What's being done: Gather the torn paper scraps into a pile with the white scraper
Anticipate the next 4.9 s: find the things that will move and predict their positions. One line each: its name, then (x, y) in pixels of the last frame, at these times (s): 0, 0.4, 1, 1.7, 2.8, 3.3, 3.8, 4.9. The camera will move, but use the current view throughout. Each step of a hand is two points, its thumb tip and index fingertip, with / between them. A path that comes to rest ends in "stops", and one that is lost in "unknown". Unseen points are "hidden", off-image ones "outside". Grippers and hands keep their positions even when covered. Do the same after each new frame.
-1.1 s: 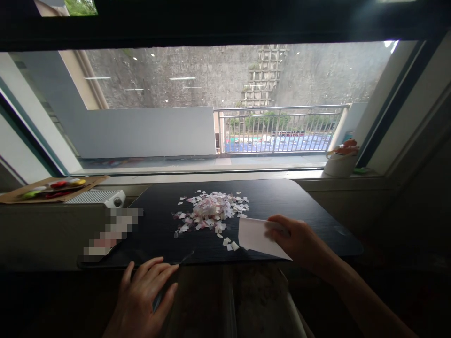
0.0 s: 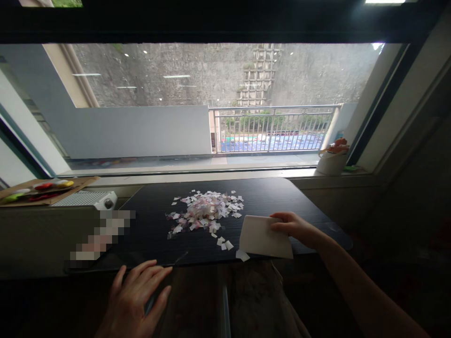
white plastic scraper: (266, 237) (268, 238) (246, 225) (258, 231) (236, 226) (265, 232) (264, 241) (235, 228)
right hand: (270, 227)/(266, 224) (273, 228)/(267, 224) (253, 218)/(248, 212) (261, 223)/(257, 218) (243, 218)/(238, 212) (271, 224)/(267, 219) (269, 233)/(264, 229) (240, 221)/(237, 215)

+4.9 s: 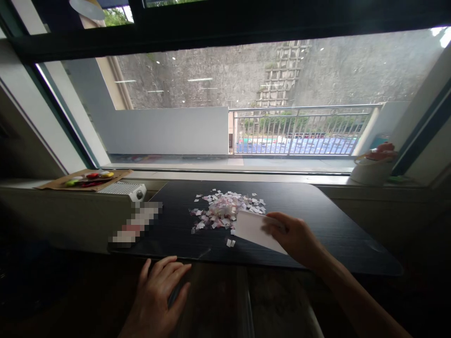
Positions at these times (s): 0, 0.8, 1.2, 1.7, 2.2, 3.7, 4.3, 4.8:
white plastic scraper: (259, 231) (259, 237) (257, 244) (249, 258) (254, 237) (301, 252) (271, 222) (277, 231)
right hand: (266, 225)/(262, 219) (267, 230)/(262, 223) (264, 234)/(260, 230) (256, 245)/(250, 242) (259, 230)/(255, 225) (309, 242)/(301, 238) (275, 220)/(272, 213) (280, 223)/(278, 220)

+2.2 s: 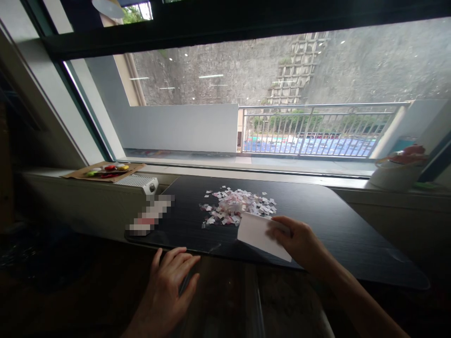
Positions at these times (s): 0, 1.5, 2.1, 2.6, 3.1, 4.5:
white plastic scraper: (264, 236) (314, 254) (282, 223) (289, 231) (289, 240) (277, 238)
right hand: (271, 229)/(266, 224) (323, 246)/(315, 241) (288, 220)/(283, 214) (292, 224)/(289, 221) (297, 232)/(290, 228) (286, 235)/(278, 227)

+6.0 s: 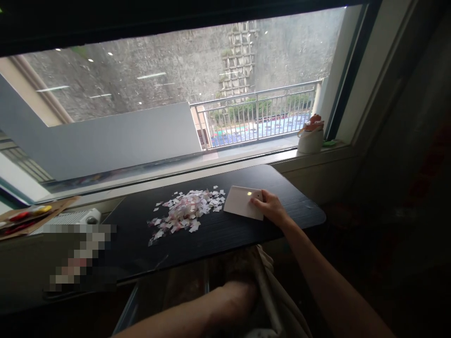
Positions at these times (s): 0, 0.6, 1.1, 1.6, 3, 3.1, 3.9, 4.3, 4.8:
white plastic scraper: (245, 203) (245, 202) (245, 202) (245, 203) (244, 203) (226, 208) (220, 210) (223, 213) (232, 216)
left hand: (243, 320)/(246, 320) (235, 292)/(235, 301) (227, 287)/(239, 283) (228, 288)/(228, 289) (143, 252)/(153, 243) (145, 240)/(152, 231) (152, 239)/(157, 230) stops
right hand: (252, 199)/(254, 199) (252, 199)/(253, 199) (251, 199)/(253, 198) (251, 200)/(253, 199) (251, 197)/(250, 197) (233, 204)/(234, 204) (219, 207)/(222, 208) (224, 209)/(226, 210) (238, 208)/(241, 212)

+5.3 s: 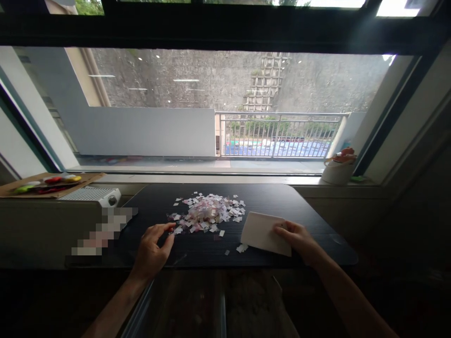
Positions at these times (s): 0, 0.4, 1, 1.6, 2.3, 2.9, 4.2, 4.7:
white plastic scraper: (267, 233) (266, 244) (252, 234) (247, 251) (246, 234) (243, 235) (238, 219) (235, 228)
left hand: (172, 234)/(176, 226) (172, 234)/(175, 226) (172, 234)/(175, 226) (172, 233)/(176, 226) (171, 233)/(176, 226) (171, 233)/(177, 226) (158, 258)/(164, 253) (158, 268)/(165, 261)
right hand: (272, 227)/(272, 228) (272, 234)/(268, 234) (258, 227)/(258, 228) (257, 243)/(255, 245) (250, 229)/(250, 232) (250, 229)/(249, 232) (245, 218)/(246, 222) (241, 221)/(242, 225)

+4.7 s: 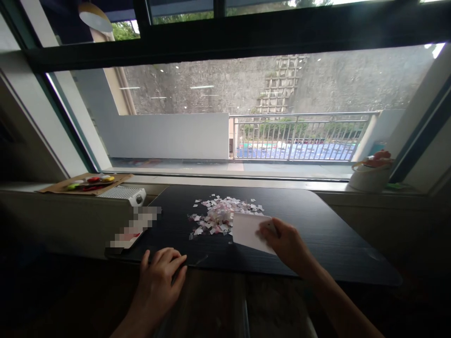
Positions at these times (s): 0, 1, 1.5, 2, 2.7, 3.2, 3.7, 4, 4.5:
white plastic scraper: (255, 232) (274, 231) (276, 231) (288, 235) (294, 236) (292, 249) (294, 247) (274, 240) (278, 238)
right hand: (262, 225)/(263, 230) (279, 228)/(281, 232) (281, 227)/(282, 231) (292, 230)/(293, 233) (300, 231)/(301, 233) (299, 243)/(298, 245) (303, 239)/(302, 243) (283, 233)/(284, 237) (282, 236)/(284, 239)

